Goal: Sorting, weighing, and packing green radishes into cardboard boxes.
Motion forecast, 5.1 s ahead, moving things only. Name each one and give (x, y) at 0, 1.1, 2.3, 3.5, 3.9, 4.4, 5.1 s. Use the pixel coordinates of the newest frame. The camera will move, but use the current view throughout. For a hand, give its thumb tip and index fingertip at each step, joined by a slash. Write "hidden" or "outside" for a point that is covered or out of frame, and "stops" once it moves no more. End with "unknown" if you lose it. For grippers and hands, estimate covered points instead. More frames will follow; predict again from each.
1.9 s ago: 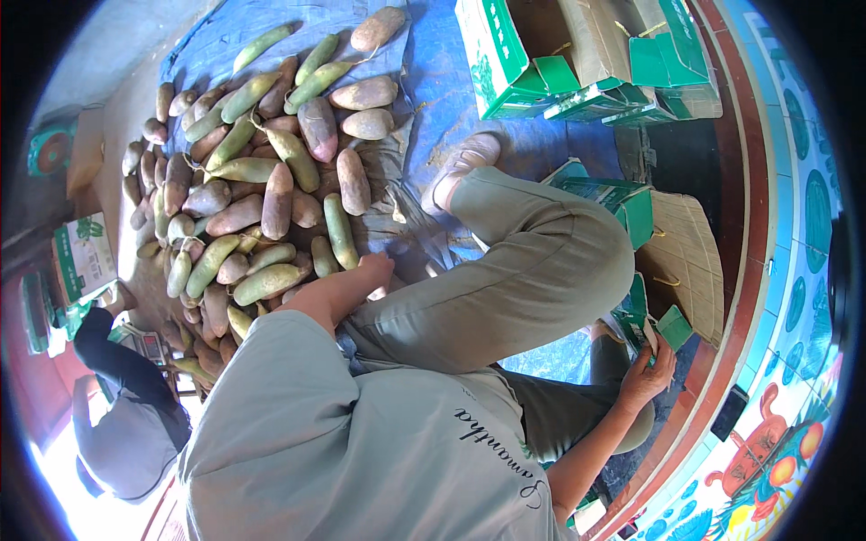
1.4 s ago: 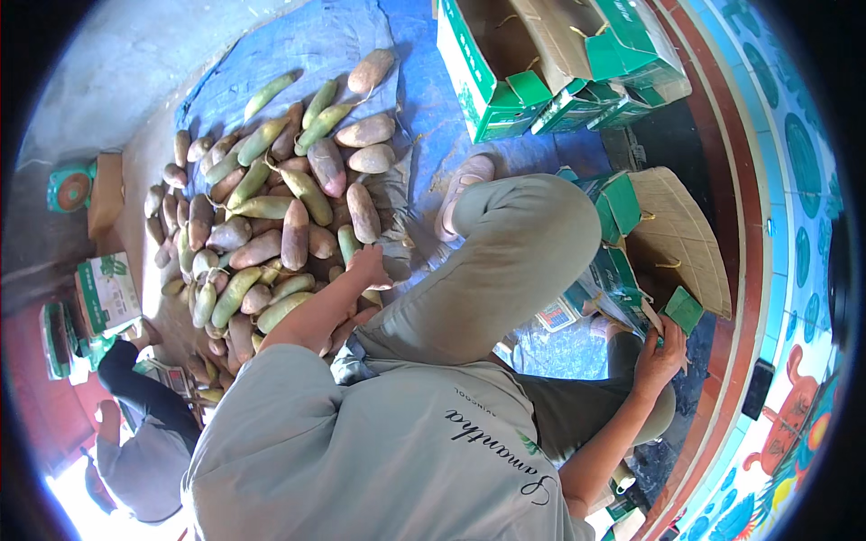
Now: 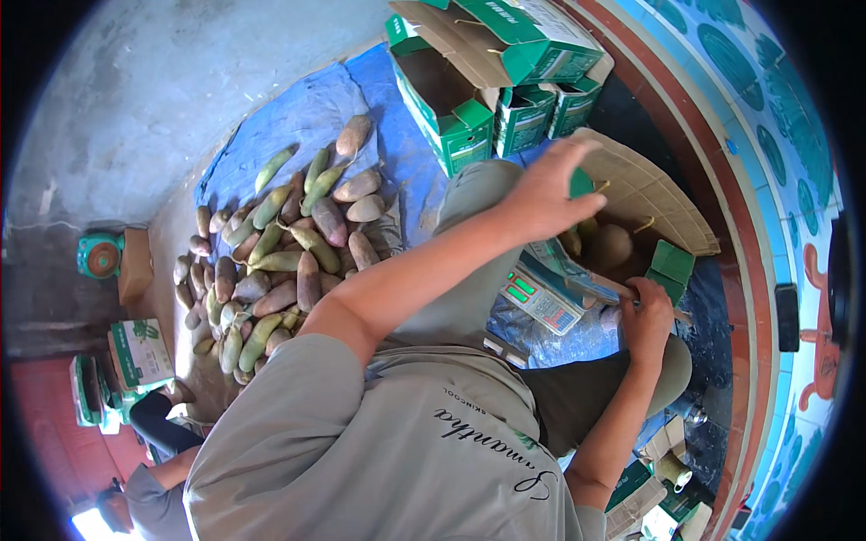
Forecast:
long pinkish-brown radish: (363, 250) (363, 250) (363, 251) (377, 259) (388, 207) (554, 150) (599, 225)
left hand: (595, 198)/(593, 151) (331, 320)/(305, 308) (392, 273)/(368, 248) (384, 256)/(379, 261) (379, 209)/(383, 206) (547, 168)/(557, 126) (460, 135)/(464, 113)
right hand: (630, 294)/(635, 284) (648, 282)/(651, 271) (648, 285)/(653, 270) (637, 290)/(646, 272) (630, 293)/(636, 286) (621, 294)/(630, 285) (622, 291)/(629, 282)

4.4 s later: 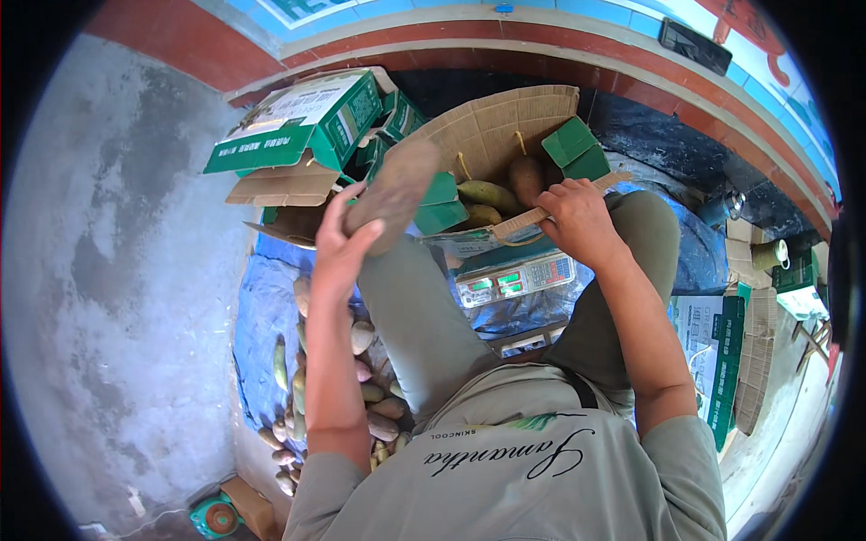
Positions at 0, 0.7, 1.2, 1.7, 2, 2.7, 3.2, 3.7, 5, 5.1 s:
long pinkish-brown radish: (392, 196) (490, 193) (490, 193) (490, 193) (490, 193) (490, 193) (490, 193) (490, 193) (499, 170) (486, 143)
left hand: (385, 226)/(368, 187) (336, 254)/(324, 237) (385, 369)/(381, 367) (426, 422)/(418, 417) (433, 434)/(426, 429) (435, 427)/(428, 422) (392, 372)/(386, 367) (395, 207)/(392, 190) (487, 201)/(483, 164) (480, 179)/(468, 136)
right hand: (551, 222)/(549, 209) (550, 220)/(546, 208) (550, 212)/(547, 201) (551, 208)/(546, 197) (549, 207)/(544, 196) (547, 214)/(546, 206) (547, 227)/(549, 219) (538, 242)/(541, 229) (513, 250)/(519, 236) (513, 248)/(517, 233)

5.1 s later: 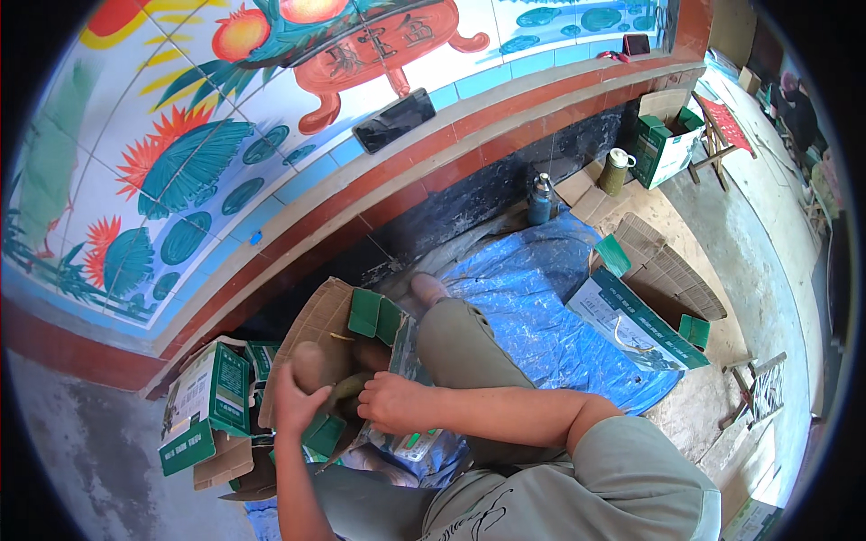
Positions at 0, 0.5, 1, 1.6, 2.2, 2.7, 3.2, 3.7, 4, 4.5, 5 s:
green and white cardboard box: (647, 303) (647, 303) (647, 303) (647, 303) (638, 297) (632, 302) (574, 282) (514, 278) (477, 240) (468, 246) (465, 242)
long pinkish-brown radish: (310, 368) (282, 538) hidden hidden hidden hidden hidden hidden hidden hidden hidden
left hand: (329, 392)/(300, 367) (293, 534)/(279, 536) (370, 521)/(360, 523) (363, 528)/(358, 527) (314, 519)/(311, 513) (311, 525)/(309, 519) (300, 521)/(299, 514) (305, 527)/(304, 520) (305, 529)/(303, 522) stops
right hand: (381, 428)/(376, 416) (379, 421)/(377, 411) (381, 412)/(380, 405) (549, 280)/(552, 259) (644, 298)/(649, 288) (635, 300)/(640, 290) (588, 280)/(590, 273) (526, 253)/(527, 252) (502, 262)/(498, 259) (496, 262)/(492, 258) (497, 250)/(496, 249)

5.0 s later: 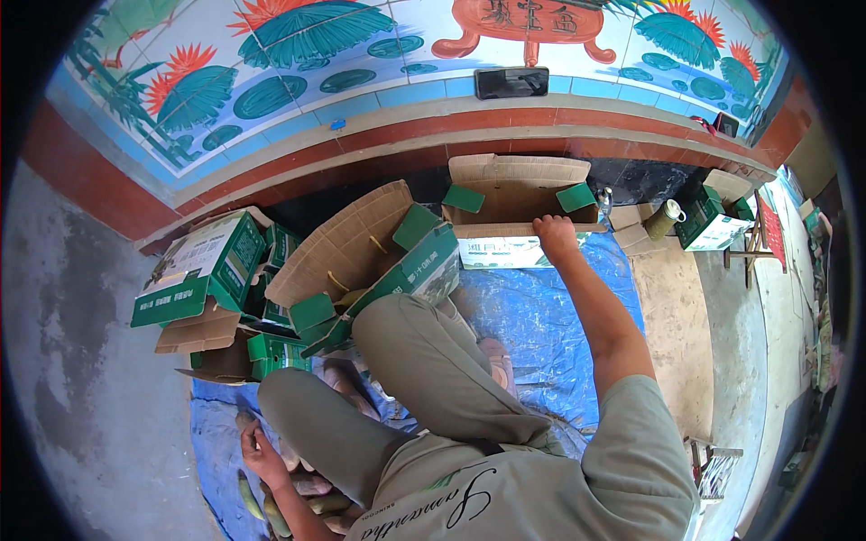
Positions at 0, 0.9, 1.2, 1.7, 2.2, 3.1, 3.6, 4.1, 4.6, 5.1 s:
left hand: (258, 432)/(259, 424) (258, 434)/(258, 426) (252, 436)/(251, 427) (247, 437)/(246, 429) (236, 436)/(236, 427) (220, 442)/(220, 433) (228, 425)/(227, 415) (291, 367)/(284, 350) (334, 336)/(323, 319) (337, 335)/(327, 329)
right hand: (546, 232)/(545, 231) (561, 232)/(556, 214) (581, 242)/(613, 220) (534, 258)/(545, 252) (529, 250)/(529, 248) (534, 246)/(551, 236) (544, 259)/(543, 256) (543, 255)/(542, 253) (414, 214)/(410, 201) (380, 211)/(374, 196)

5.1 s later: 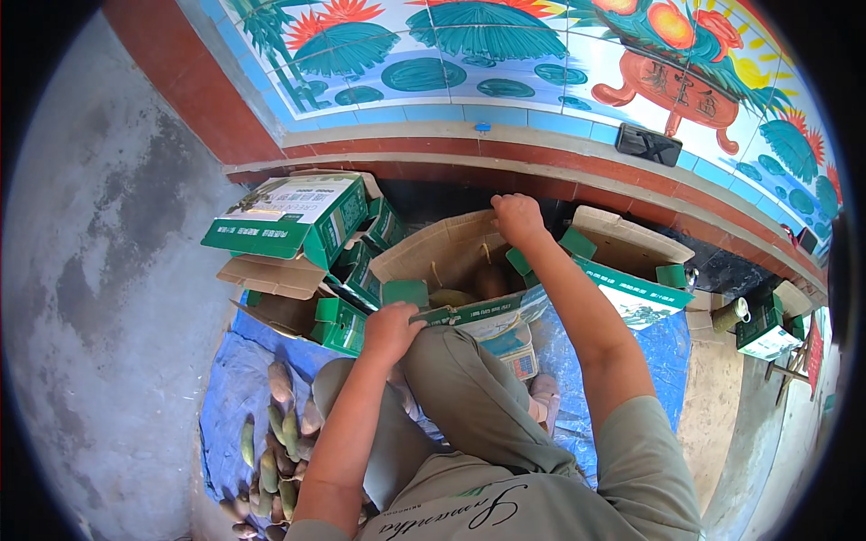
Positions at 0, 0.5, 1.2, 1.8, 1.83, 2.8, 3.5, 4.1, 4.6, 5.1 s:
green cardboard box with yellow cord handles: (457, 281) (476, 291) (634, 393) (658, 450) (658, 450) (658, 450) (658, 450) (658, 450) (658, 450) (659, 459)
green and white cardboard box: (628, 270) (628, 270) (628, 270) (628, 270) (628, 270) (621, 283) (474, 263) (462, 286) (455, 281) (453, 278)
left hand: (426, 325)/(417, 316) (430, 326)/(422, 324) (598, 409)/(594, 408) (577, 301)/(577, 289) (557, 291)/(556, 280) (383, 308)/(382, 304) (380, 301)/(370, 289) (411, 331)/(400, 317) (392, 323)/(387, 307) (395, 317)/(389, 311)
right hand: (501, 222)/(499, 207) (532, 252)/(531, 252) (695, 388)/(700, 392) (714, 427)/(720, 420) (714, 411)/(720, 404) (665, 291)/(671, 286) (539, 284)/(536, 284) (582, 313)/(585, 292) (591, 414)/(597, 409) (586, 424)/(587, 419)

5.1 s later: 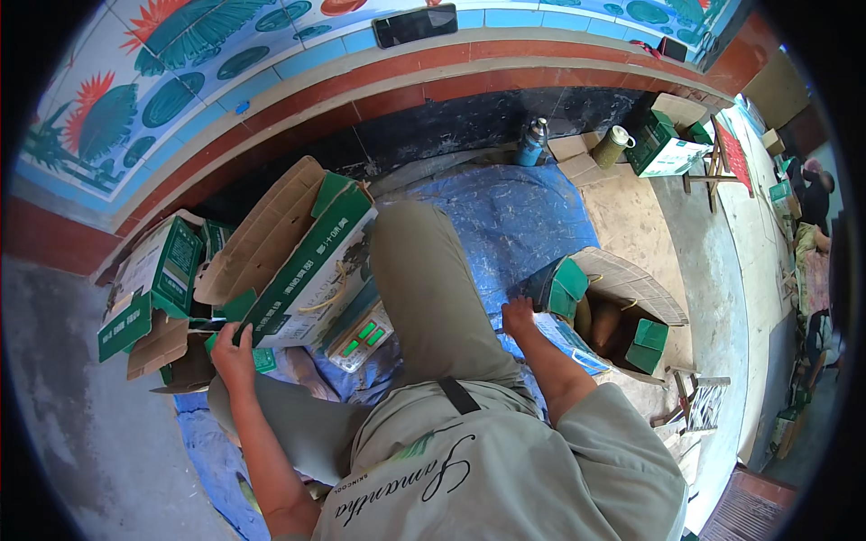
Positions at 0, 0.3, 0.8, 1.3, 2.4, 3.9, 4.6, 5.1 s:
green cardboard box with yellow cord handles: (602, 319) (601, 319) (606, 313) (635, 297) (557, 336) stops
green and white cardboard box: (287, 260) (293, 264) (292, 265) (292, 266) (276, 285) (294, 266) (296, 273) (292, 273)
left hand: (249, 329)/(243, 327) (258, 336)/(249, 336) (258, 335)/(249, 338) (231, 332)/(234, 326) (203, 336)/(220, 318) (198, 299)/(202, 303) (225, 297)/(224, 295) (217, 299)/(221, 298)
right hand: (509, 317)/(509, 312) (510, 321)/(511, 315) (524, 315)/(526, 308) (566, 266)/(568, 262) unknown

